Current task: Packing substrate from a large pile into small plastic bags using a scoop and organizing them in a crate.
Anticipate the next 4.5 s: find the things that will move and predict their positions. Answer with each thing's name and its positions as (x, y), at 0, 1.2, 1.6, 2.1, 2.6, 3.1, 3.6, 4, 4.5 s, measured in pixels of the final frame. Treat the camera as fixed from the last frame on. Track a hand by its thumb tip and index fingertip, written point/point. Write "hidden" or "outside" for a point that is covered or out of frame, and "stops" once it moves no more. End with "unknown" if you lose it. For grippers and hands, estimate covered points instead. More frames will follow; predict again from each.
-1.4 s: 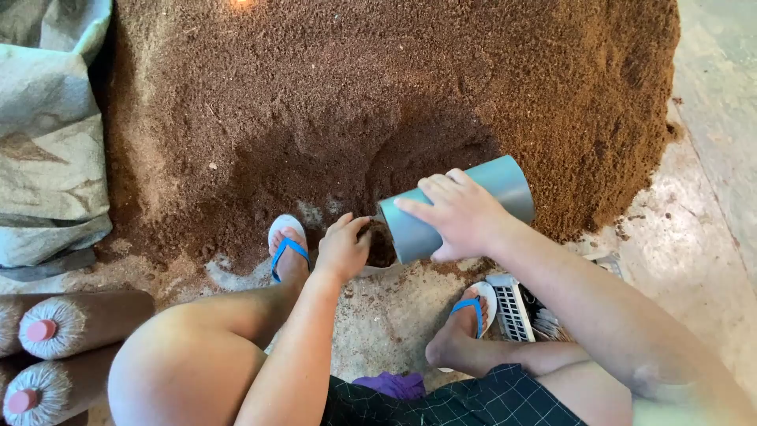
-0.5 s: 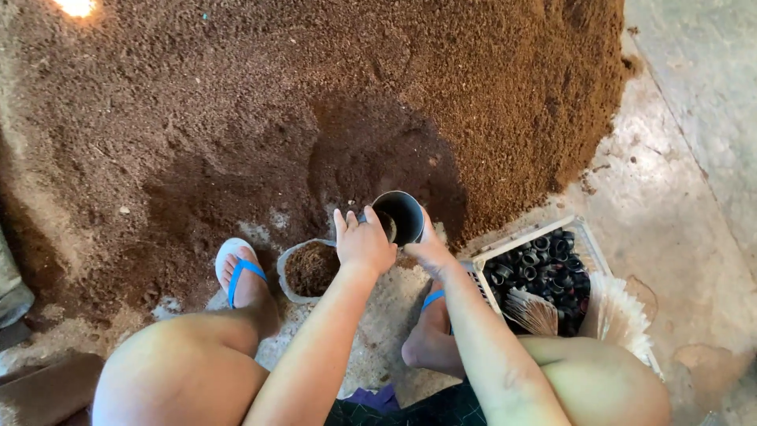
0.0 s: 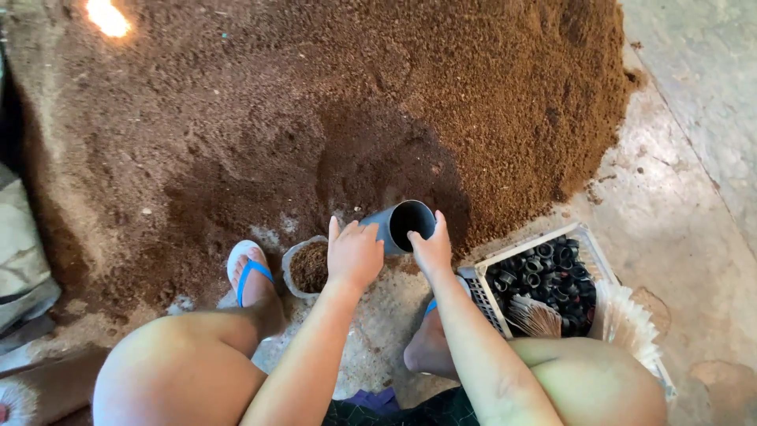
clear plastic bag of substrate: (309, 267) (320, 290) (315, 287) (327, 287) (315, 296) (327, 286) (325, 289) (321, 298) (330, 290)
left hand: (380, 240)/(374, 229) (289, 303)/(288, 319) (293, 296)/(285, 306) (301, 282)/(293, 296) (290, 286)/(282, 305) (297, 283)/(294, 305) (293, 294)/(290, 309) (297, 298)/(288, 312) (304, 296)/(293, 295)
right hand: (411, 229)/(439, 209) (349, 270)/(357, 277) (332, 277)/(359, 286) (349, 279)/(354, 299) (330, 298)/(350, 307) (356, 276)/(360, 287) (343, 289)/(349, 297) (349, 290)/(355, 299) (350, 274)/(350, 239)

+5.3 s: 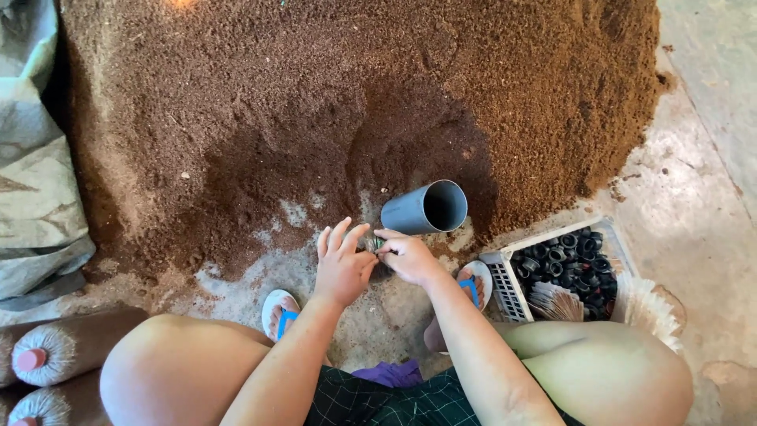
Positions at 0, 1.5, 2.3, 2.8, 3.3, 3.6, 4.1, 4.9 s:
clear plastic bag of substrate: (374, 248) (371, 246) (379, 221) (371, 245) (375, 219) (370, 241) stops
left hand: (376, 258)/(371, 259) (377, 249)/(351, 215) (377, 219)/(378, 223) (368, 241)/(368, 237) (379, 220)/(376, 224) (367, 241)/(364, 240) (341, 235)/(330, 218) (336, 235)/(326, 212)
right hand: (383, 257)/(378, 255) (384, 247)/(378, 242) (384, 219)/(382, 224) (376, 235)/(375, 238) (382, 216)/(381, 223) (376, 237)/(376, 239) (376, 241)/(386, 221) (402, 241)/(407, 252)

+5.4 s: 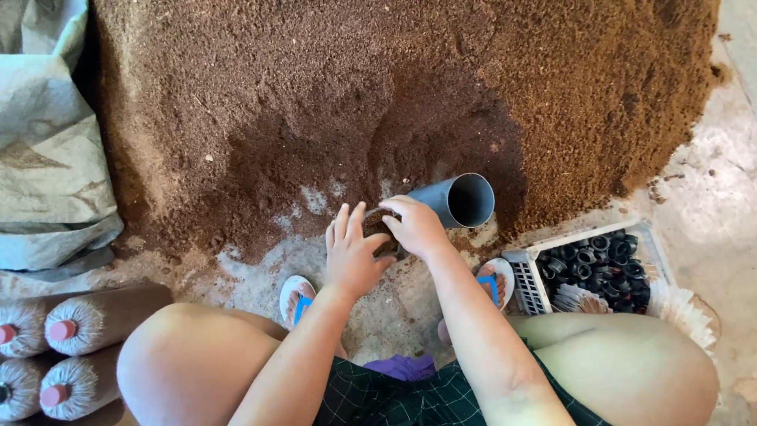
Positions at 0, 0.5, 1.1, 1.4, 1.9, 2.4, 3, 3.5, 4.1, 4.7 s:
clear plastic bag of substrate: (381, 232) (385, 232) (386, 233) (385, 232) (381, 234) (392, 208) (385, 230) (389, 214) (389, 211) (383, 242)
left hand: (392, 260)/(384, 240) (384, 240)/(379, 241) (382, 234)/(381, 237) (380, 234)/(379, 235) (381, 243)/(367, 217) (390, 209)/(390, 209) (380, 229)/(384, 230) (387, 210)/(387, 211) (385, 203)/(385, 211) (383, 236)/(383, 227)
right hand: (385, 216)/(380, 205) (389, 232)/(385, 232) (385, 250)/(391, 202) (384, 235)/(382, 231) (389, 235)/(387, 237) (397, 206)/(396, 212) (389, 228)/(390, 230) (390, 209)/(393, 215) (395, 209)/(393, 215) (391, 240)/(391, 241)

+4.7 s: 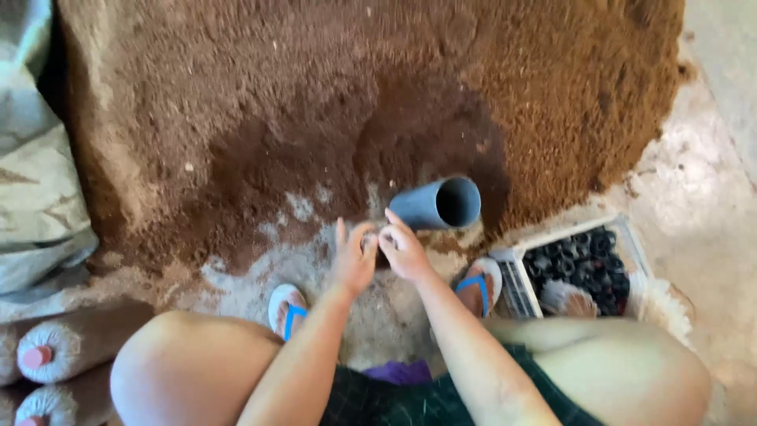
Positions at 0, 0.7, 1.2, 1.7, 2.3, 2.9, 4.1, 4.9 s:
left hand: (374, 237)/(373, 227) (354, 240)/(340, 231) (341, 236)/(333, 216) (380, 260)/(377, 254) (379, 246)/(380, 248) (376, 247)/(376, 244) (376, 231)/(376, 225) (375, 229)/(376, 226)
right hand: (381, 241)/(382, 241) (399, 240)/(404, 215) (399, 243)/(406, 246) (384, 229)/(382, 233) (387, 243)/(384, 240) (378, 255)/(375, 231) (384, 230)/(379, 234) (384, 226)/(382, 225)

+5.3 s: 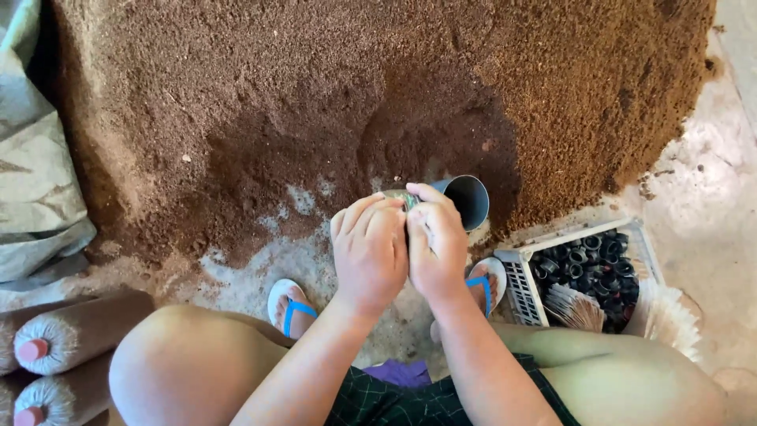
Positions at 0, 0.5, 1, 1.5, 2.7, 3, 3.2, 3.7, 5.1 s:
clear plastic bag of substrate: (402, 207) (386, 230) (385, 236) (393, 251) (392, 242) (392, 241) (394, 240) (394, 241) (384, 237)
left hand: (404, 212)/(406, 221) (383, 235)/(382, 227) (367, 234)/(352, 222) (366, 248)/(361, 240) (384, 254)/(379, 253) (389, 242)/(389, 252) (384, 245)/(387, 248) (398, 264)/(392, 239) (380, 258)/(373, 242)
right hand: (413, 214)/(406, 223) (392, 229)/(391, 228) (411, 233)/(417, 217) (436, 240)/(431, 224) (379, 276)/(392, 211) (381, 260)/(388, 213) (376, 262)/(396, 210) (379, 264)/(404, 206) (373, 252)/(387, 212)

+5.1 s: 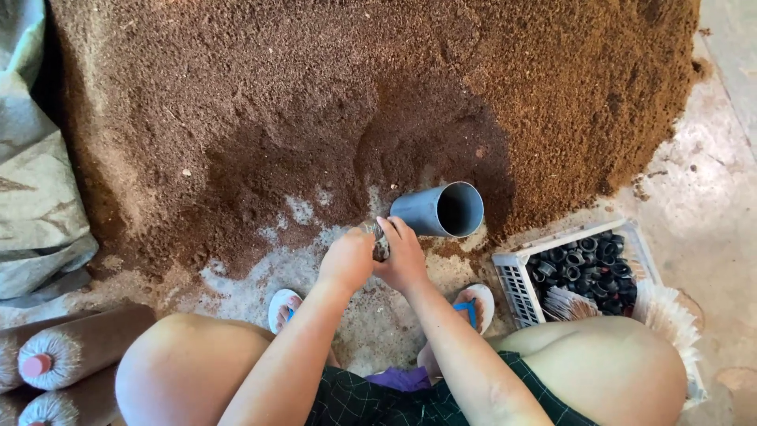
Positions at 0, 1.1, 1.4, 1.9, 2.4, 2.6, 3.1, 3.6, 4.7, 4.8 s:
left hand: (374, 262)/(367, 247) (365, 242)/(368, 232) (367, 246)/(377, 236) (368, 240)/(374, 235) (341, 239)/(323, 219) (330, 228)/(312, 210) (356, 226)/(344, 232) (358, 214)/(360, 227) (369, 265)/(381, 240) (368, 260)/(381, 240)
right hand: (367, 256)/(379, 217) (373, 243)/(375, 223) (375, 249)/(378, 219) (374, 242)/(372, 226) (376, 229)/(373, 226) (390, 209)/(383, 216) (362, 231)/(362, 230) (367, 276)/(405, 221) (371, 271)/(387, 208) (373, 270)/(383, 207)

